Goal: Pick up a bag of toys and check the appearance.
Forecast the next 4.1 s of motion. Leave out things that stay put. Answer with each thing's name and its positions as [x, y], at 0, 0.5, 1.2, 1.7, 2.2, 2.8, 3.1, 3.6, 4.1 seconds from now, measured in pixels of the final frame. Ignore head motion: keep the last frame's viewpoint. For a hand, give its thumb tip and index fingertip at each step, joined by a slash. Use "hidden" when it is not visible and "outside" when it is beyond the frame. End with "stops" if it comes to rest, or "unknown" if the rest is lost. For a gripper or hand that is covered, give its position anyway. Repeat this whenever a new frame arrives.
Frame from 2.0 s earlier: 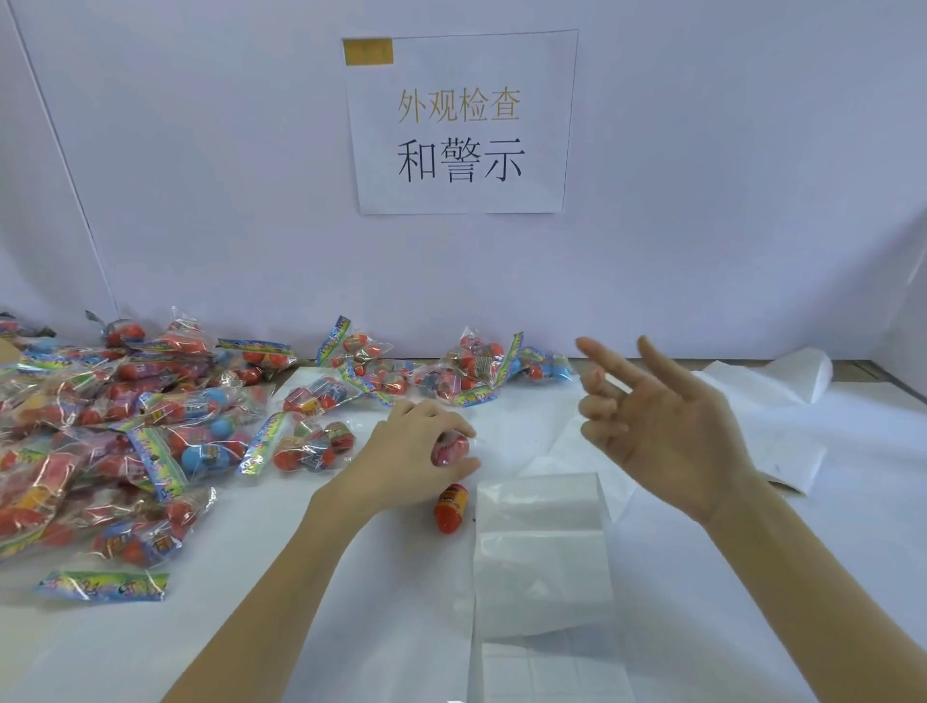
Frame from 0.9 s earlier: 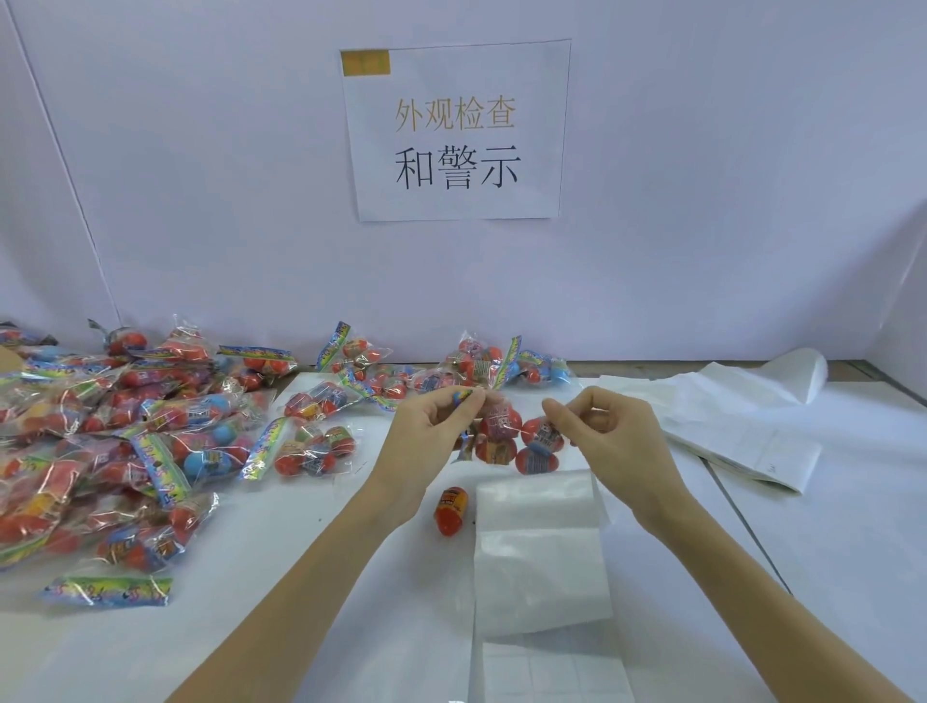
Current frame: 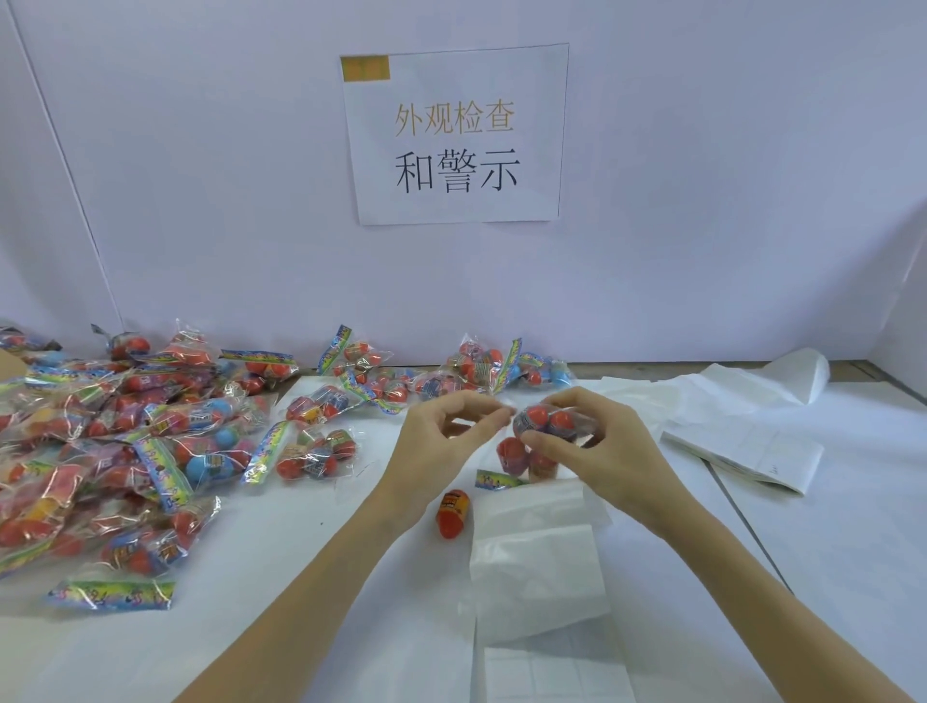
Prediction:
clear bag of toy eggs: [536, 442] [519, 444] [517, 412] [517, 430] [521, 441] [519, 447] [512, 431] [501, 429] [489, 407]
left hand: [503, 412]/[510, 406] [486, 407]/[494, 411] [468, 395]/[476, 394] [482, 389]/[495, 397] [477, 415]/[483, 408] [491, 409]/[491, 427] [473, 401]/[483, 407] [463, 390]/[470, 395] [442, 380]/[448, 380]
right hand: [527, 430]/[535, 416] [552, 402]/[531, 407] [541, 420]/[534, 416] [554, 398]/[537, 421] [560, 414]/[547, 424] [545, 414]/[532, 414] [542, 405]/[520, 417] [534, 414]/[513, 438] [517, 449]/[508, 456]

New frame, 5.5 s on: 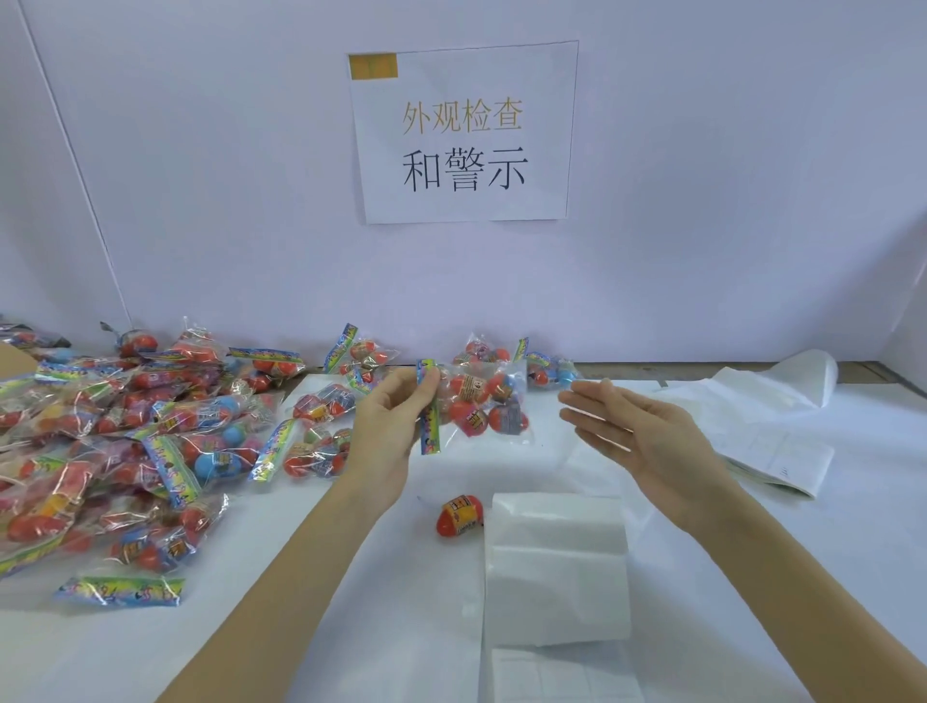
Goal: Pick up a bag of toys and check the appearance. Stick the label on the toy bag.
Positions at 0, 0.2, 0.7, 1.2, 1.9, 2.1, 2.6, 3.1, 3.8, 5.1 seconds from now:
clear bag of toy eggs: [477, 404] [470, 414] [510, 431] [509, 401] [491, 400] [464, 401] [536, 401] [481, 410] [504, 423] [486, 410]
white strip of warning labels: [556, 583] [556, 583] [556, 583] [556, 583] [556, 583] [556, 583] [556, 583] [556, 583] [560, 519] [540, 510]
left hand: [437, 376]/[444, 378] [454, 384]/[464, 383] [468, 384]/[476, 386] [489, 395]/[488, 377] [449, 385]/[455, 376] [444, 390]/[449, 373] [461, 369]/[491, 383] [460, 387]/[465, 389] [550, 464]/[537, 406] [507, 409]/[521, 424]
right hand: [602, 386]/[575, 388] [554, 409]/[542, 409] [562, 406]/[551, 424] [557, 415]/[554, 392] [556, 417]/[541, 425] [568, 399]/[541, 411] [556, 420]/[542, 411] [551, 443]/[528, 405] [577, 422]/[570, 415] [553, 418]/[539, 396]

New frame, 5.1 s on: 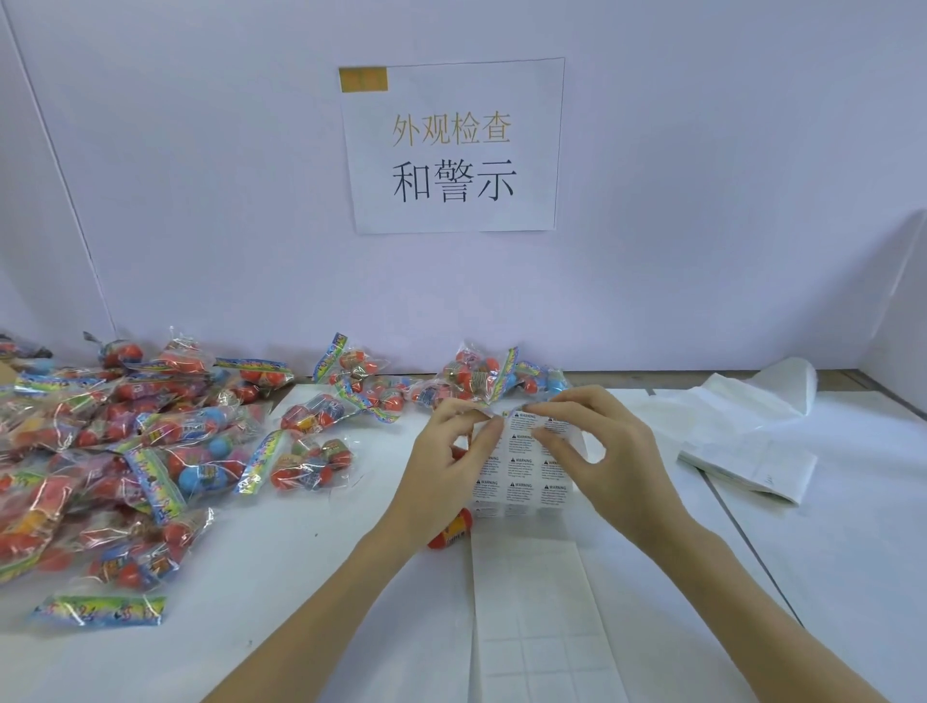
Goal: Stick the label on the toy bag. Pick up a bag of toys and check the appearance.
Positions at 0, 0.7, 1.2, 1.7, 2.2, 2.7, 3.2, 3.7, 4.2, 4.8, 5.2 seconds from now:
clear bag of toy eggs: [475, 420] [425, 397] [468, 378] [486, 392] [486, 396] [504, 402] hidden hidden hidden hidden hidden
clear bag of toy eggs: [440, 393] [440, 393] [440, 393] [440, 393] [440, 393] [440, 393] [440, 393] [441, 412] [443, 431] [479, 396] [502, 428]
white strip of warning labels: [529, 522] [527, 534] [526, 560] [526, 560] [526, 560] [526, 560] [526, 560] [526, 560] [527, 556] [530, 569] [530, 569]
small white warning label: [524, 419] [539, 405] [535, 405] [515, 427] [512, 432] [517, 440] hidden hidden hidden hidden hidden
left hand: [496, 419]/[511, 435] [434, 386]/[450, 386] [479, 410]/[475, 356] [494, 427]/[499, 375] [509, 426]/[497, 377] [509, 422]/[511, 376] [456, 435]/[458, 394] [463, 449]/[446, 423] [454, 447]/[427, 417] [449, 387]/[467, 393] [474, 394]/[494, 414]
right hand: [541, 428]/[528, 407] [547, 415]/[536, 403] [551, 407]/[551, 369] [531, 426]/[538, 385] [528, 423]/[542, 388] [520, 427]/[510, 429] [675, 333]/[614, 308] [557, 410]/[514, 411] [526, 449]/[497, 477] [530, 423]/[543, 370] [541, 421]/[530, 420]

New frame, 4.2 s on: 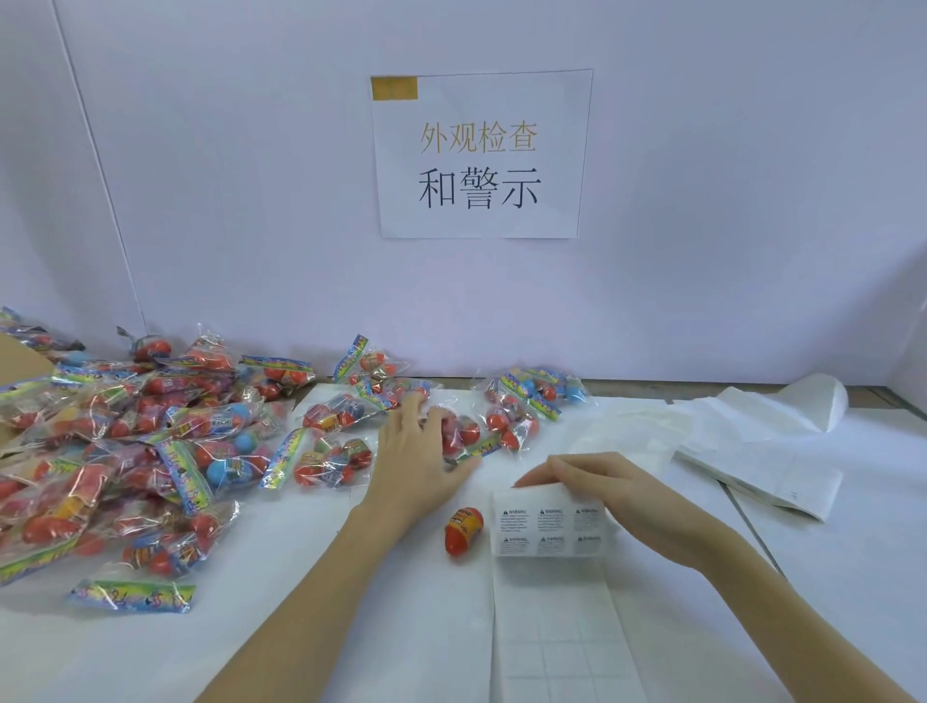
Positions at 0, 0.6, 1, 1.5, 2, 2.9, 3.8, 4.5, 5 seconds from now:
clear bag of toy eggs: [466, 433] [508, 400] [529, 432] [548, 446] [528, 428] [557, 483] [568, 461] [554, 459] [538, 439]
white strip of warning labels: [552, 560] [579, 626] stops
left hand: [473, 451]/[447, 420] [472, 390]/[489, 397] [497, 398]/[516, 419] [500, 404]/[500, 445] [478, 396]/[482, 437] [522, 421]/[532, 424] [519, 426]/[533, 420] [513, 425]/[516, 430] [499, 407]/[501, 406]
right hand: [549, 454]/[519, 482] [554, 429]/[566, 376] [563, 428]/[552, 426] [592, 411]/[560, 420] [561, 422]/[537, 432] [563, 423]/[554, 454] [584, 405]/[573, 414] [575, 414]/[556, 438] [580, 415]/[589, 399]

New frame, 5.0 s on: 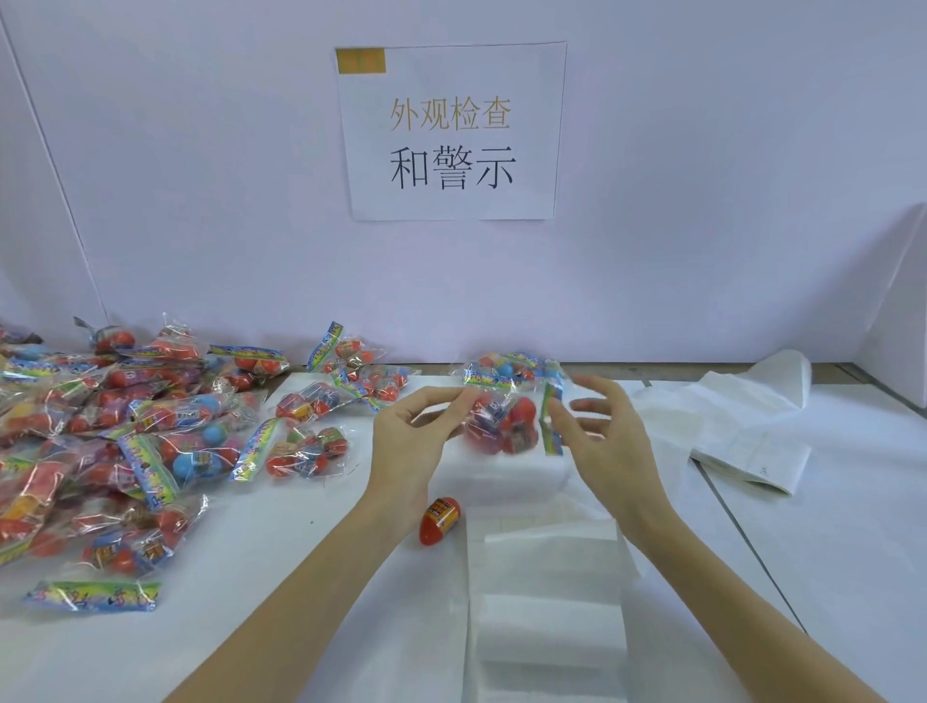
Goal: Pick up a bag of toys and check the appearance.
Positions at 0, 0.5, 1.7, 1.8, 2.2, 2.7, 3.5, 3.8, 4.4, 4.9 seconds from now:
clear bag of toy eggs: [510, 422] [523, 402] [517, 427] [521, 423] [515, 444] [487, 440] [499, 403] [475, 416] [480, 402] [487, 409]
white strip of warning labels: [550, 606] [550, 606] [550, 606] [550, 606] [550, 606] [550, 606] [550, 606] [550, 606] [537, 519] [531, 524]
left hand: [473, 391]/[476, 390] [517, 432]/[510, 383] [477, 406]/[482, 421] [479, 404]/[486, 418] [487, 406]/[485, 419] [472, 399]/[476, 417] [448, 377]/[434, 379] [487, 408]/[476, 401] [484, 411]/[511, 415] [516, 446]/[495, 452]
right hand: [556, 397]/[565, 381] [556, 412]/[544, 393] [555, 407]/[547, 421] [559, 402]/[549, 410] [550, 398]/[533, 410] [519, 431]/[505, 456] [534, 421]/[525, 410] [516, 449]/[500, 412] [552, 431]/[555, 453] [544, 428]/[539, 426]

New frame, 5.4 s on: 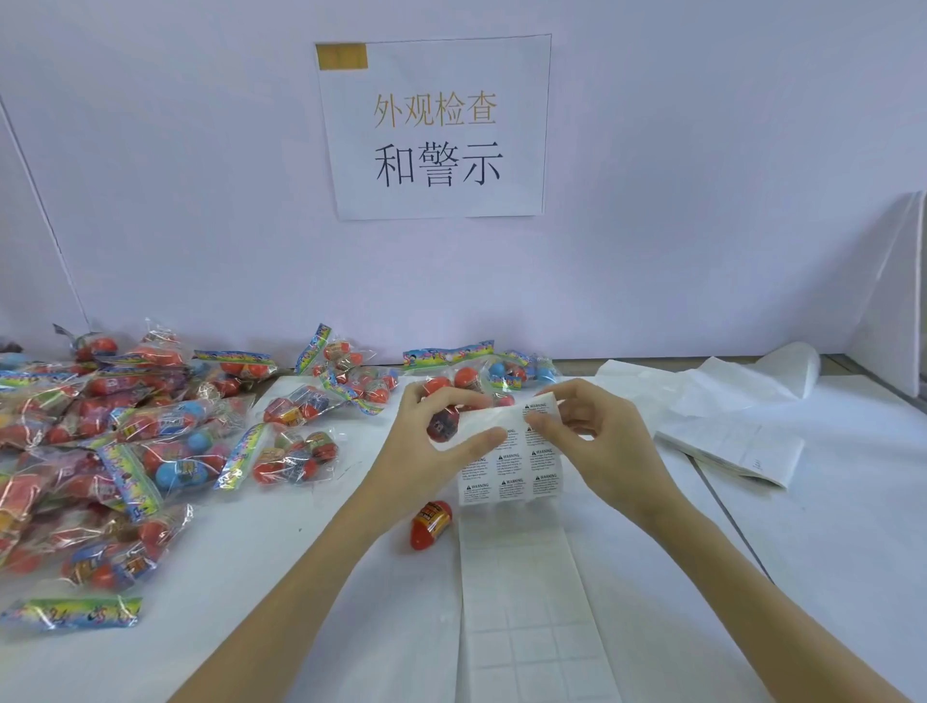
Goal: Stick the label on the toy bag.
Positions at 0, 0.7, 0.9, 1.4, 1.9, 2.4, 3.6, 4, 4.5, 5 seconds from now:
clear bag of toy eggs: [455, 388] [456, 385] [444, 393] [446, 397] [463, 393] [426, 389] [479, 399] [478, 399] [480, 395] [488, 399]
white strip of warning labels: [517, 515] [511, 513] [513, 514] [512, 513] [514, 519] [510, 512] [517, 559] stops
small white warning label: [539, 413] [531, 396] [543, 412] [532, 412] [531, 419] [548, 380] [506, 433] [507, 432] [505, 425] [504, 434]
left hand: [500, 427]/[493, 408] [465, 386]/[485, 422] [480, 400]/[476, 428] [470, 390]/[486, 403] [501, 412]/[496, 423] [454, 386]/[472, 414] [503, 428]/[496, 371] [504, 427]/[495, 370] [506, 425]/[490, 363] [502, 419]/[498, 369]
right hand: [530, 417]/[535, 410] [545, 402]/[537, 386] [530, 409]/[541, 395] [524, 416]/[529, 401] [522, 417]/[521, 421] [548, 386]/[542, 382] [517, 424]/[523, 400] [517, 426]/[521, 405] [513, 404]/[509, 404] [511, 414]/[500, 427]

